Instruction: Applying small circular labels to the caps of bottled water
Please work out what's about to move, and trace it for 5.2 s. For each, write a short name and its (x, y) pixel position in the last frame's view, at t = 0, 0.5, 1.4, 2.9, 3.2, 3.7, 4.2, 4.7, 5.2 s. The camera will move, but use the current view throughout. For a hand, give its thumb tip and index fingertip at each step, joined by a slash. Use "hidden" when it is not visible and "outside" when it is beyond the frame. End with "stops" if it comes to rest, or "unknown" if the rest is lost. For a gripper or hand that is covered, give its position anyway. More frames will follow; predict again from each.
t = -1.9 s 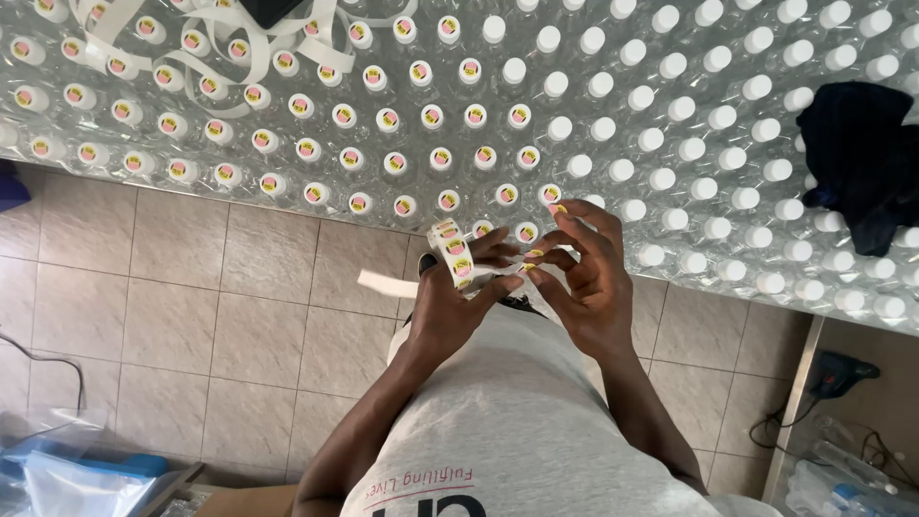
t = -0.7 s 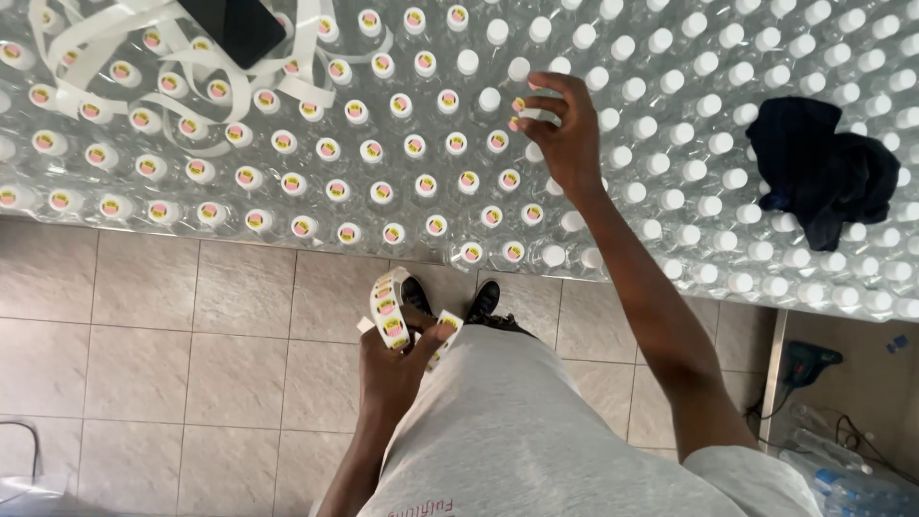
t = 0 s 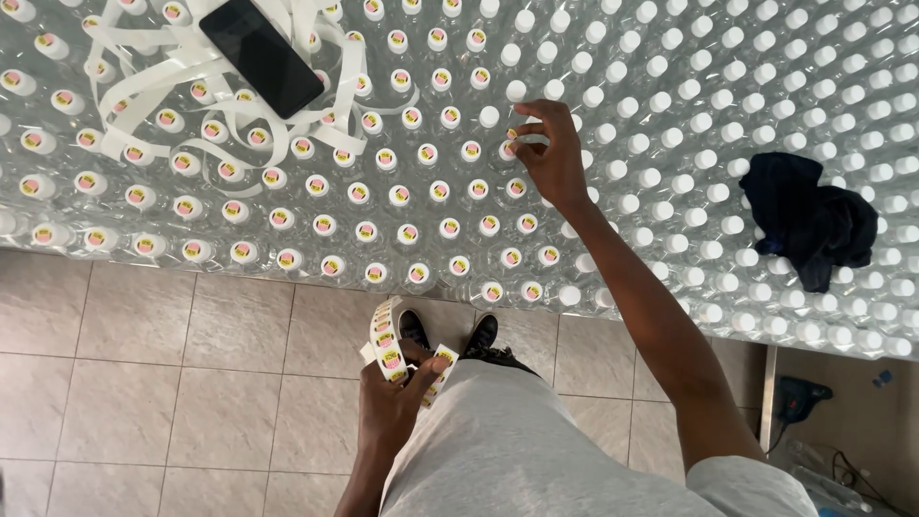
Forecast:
strip of round pink and yellow labels: (386, 342) (368, 340) (312, 336) (364, 312) (369, 312) (374, 308) (376, 308) (353, 289) (365, 309)
round pink and yellow sticker: (511, 134) (512, 128) (486, 111) (511, 88) (511, 87) (509, 92) (509, 92) hidden hidden
left hand: (441, 357)/(430, 369) (422, 351)/(410, 364) (364, 350)/(353, 364) (420, 315)/(410, 333) (425, 311)/(414, 329) (428, 303)/(420, 327) (431, 300)/(422, 324) (417, 286)/(408, 304) (428, 314)/(422, 286)
right hand: (516, 144)/(518, 110) (502, 134)/(515, 102) (492, 111)/(481, 81) (514, 88)/(517, 53) (520, 69)/(522, 39) (511, 41)/(508, 51) (505, 46)/(502, 50) (470, 216)/(456, 201) (430, 305)/(426, 284)

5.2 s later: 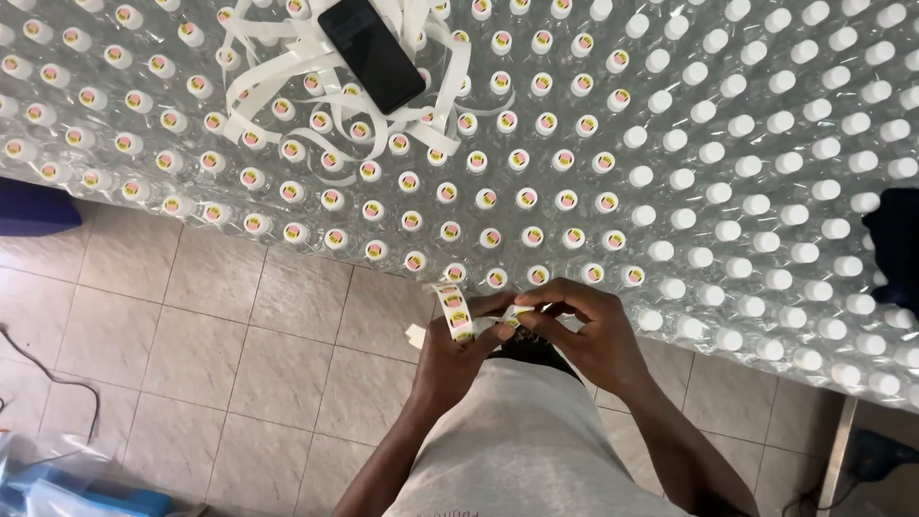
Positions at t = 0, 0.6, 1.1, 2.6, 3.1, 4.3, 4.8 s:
strip of round pink and yellow labels: (457, 312) (437, 314) (445, 318) (469, 318) (471, 312) (428, 333) (430, 319)
left hand: (517, 325)/(511, 294) (497, 323)/(488, 320) (502, 330)/(502, 315) (531, 333)/(520, 324) (543, 339)/(523, 301) (492, 341)/(481, 348) (496, 324)/(487, 338)
right hand: (522, 317)/(521, 296) (510, 333)/(510, 318) (515, 330)/(523, 293) (549, 330)/(575, 275) (545, 334)/(583, 272) outside outside

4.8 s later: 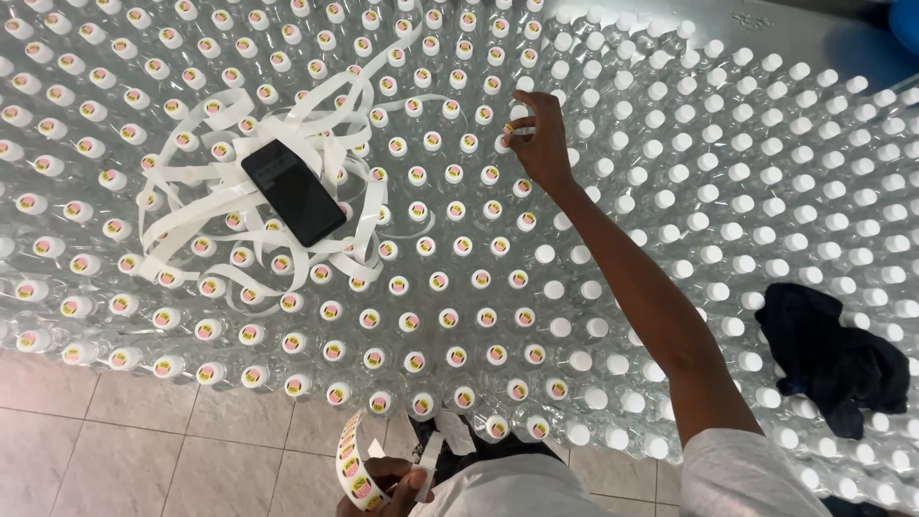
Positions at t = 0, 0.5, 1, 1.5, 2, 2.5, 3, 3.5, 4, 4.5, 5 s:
strip of round pink and yellow labels: (352, 464) (353, 465) (349, 465) (352, 461) (350, 457) (351, 454) (354, 447) (350, 446) (348, 448) (339, 432) outside
piece of white label backing paper: (452, 431) (451, 430) (450, 436) (452, 434) (454, 431) (455, 429) (456, 427) (447, 426) (447, 428) (422, 422) (331, 463)
left hand: (422, 461)/(414, 476) (421, 461)/(416, 474) (413, 463)/(413, 480) (417, 461)/(411, 474) (418, 457)/(413, 471) (416, 450)/(412, 466) (419, 441)/(414, 456) (415, 440)/(411, 453) (411, 440)/(410, 456) (400, 435)/(394, 443) (260, 511)/(267, 494)
right hand: (509, 133)/(513, 94) (501, 130)/(501, 95) (534, 128)/(556, 86) (544, 150)/(556, 108) (540, 147)/(551, 102) (556, 119)/(568, 91) (551, 123)/(561, 83) (523, 106)/(524, 111) (521, 109)/(516, 114) (527, 107)/(523, 110) (361, 445)/(374, 444)

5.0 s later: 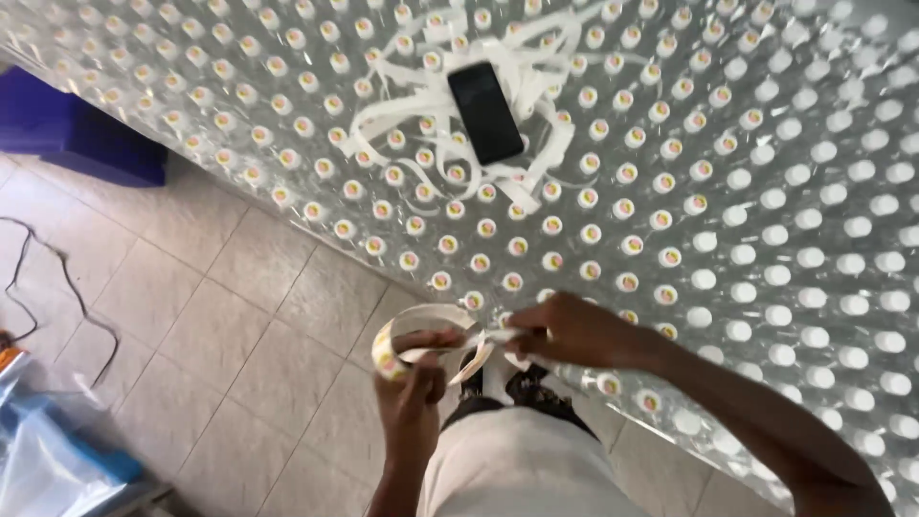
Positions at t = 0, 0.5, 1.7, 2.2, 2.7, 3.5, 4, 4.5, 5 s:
strip of round pink and yellow labels: (388, 353) (375, 415) (428, 386) (462, 412) outside outside outside outside (617, 503)
left hand: (431, 351)/(434, 344) (381, 403)/(415, 400) (420, 390)/(450, 410) (471, 413)/(494, 430) outside outside outside outside outside

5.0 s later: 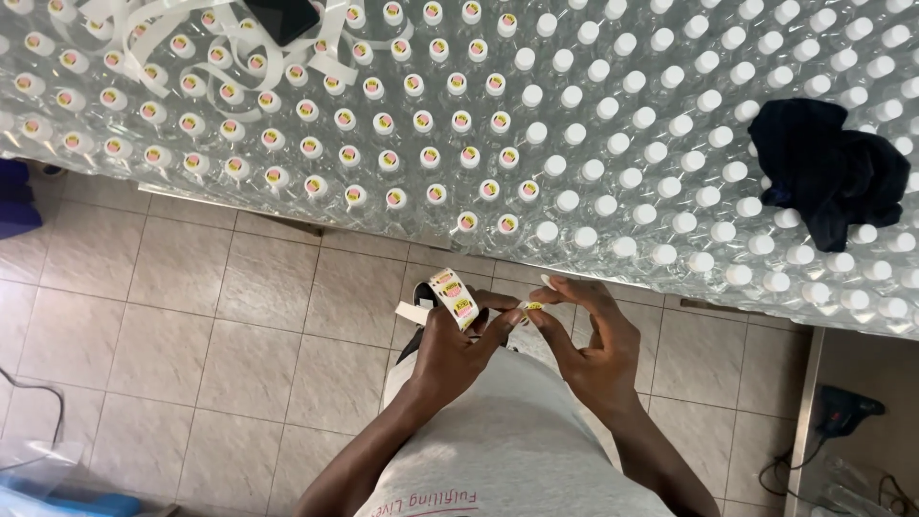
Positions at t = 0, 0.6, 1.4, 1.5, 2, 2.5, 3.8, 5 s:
strip of round pink and yellow labels: (454, 296) (448, 271) (455, 291) (456, 291) (465, 294) (456, 298) (416, 290) (392, 268)
round pink and yellow sticker: hidden hidden hidden hidden (602, 261) (545, 245) hidden hidden
left hand: (516, 322)/(518, 307) (519, 299)/(511, 276) (518, 307)/(517, 297) (522, 310)/(513, 305) (536, 324)/(515, 317) (518, 323)/(507, 321) (474, 318)/(460, 326) (446, 296)/(435, 304)
right hand: (533, 312)/(555, 274) (531, 308)/(572, 248) (535, 309)/(567, 254) (538, 313)/(566, 260) (543, 322)/(585, 262) (529, 320)/(563, 264) (564, 209)/(584, 180) (585, 181)/(610, 146)

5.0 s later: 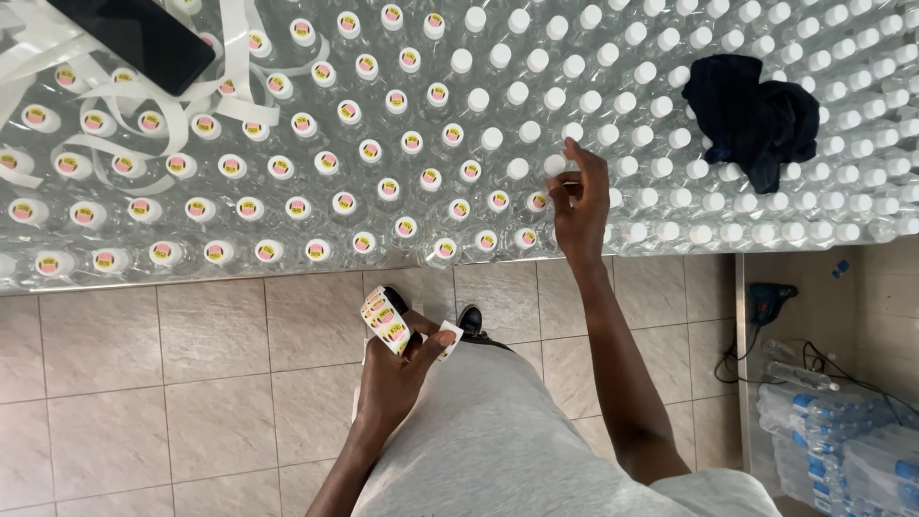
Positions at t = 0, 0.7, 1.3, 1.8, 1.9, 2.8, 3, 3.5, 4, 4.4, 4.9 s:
strip of round pink and yellow labels: (386, 320) (349, 308) (322, 306) (310, 315) (313, 313) (345, 289) (332, 283) (329, 294) (335, 306) (379, 291) (434, 263)
left hand: (452, 337)/(441, 344) (412, 321)/(402, 336) (385, 323)/(375, 341) (375, 331)/(361, 349) (378, 328)/(364, 347) (405, 301)/(397, 319) (404, 293)/(393, 300) (404, 314)/(396, 300) (403, 310)/(413, 299) (455, 298)/(445, 295) (510, 271)/(506, 244)
right hand: (554, 178)/(573, 140) (521, 163)/(536, 131) (515, 162)/(529, 130) (496, 134)/(498, 137) (493, 133)/(494, 137) (508, 132)/(497, 125) (484, 175)/(496, 174) (406, 315)/(397, 292) (415, 310)/(412, 299) (471, 297)/(469, 288) (523, 268)/(538, 223)

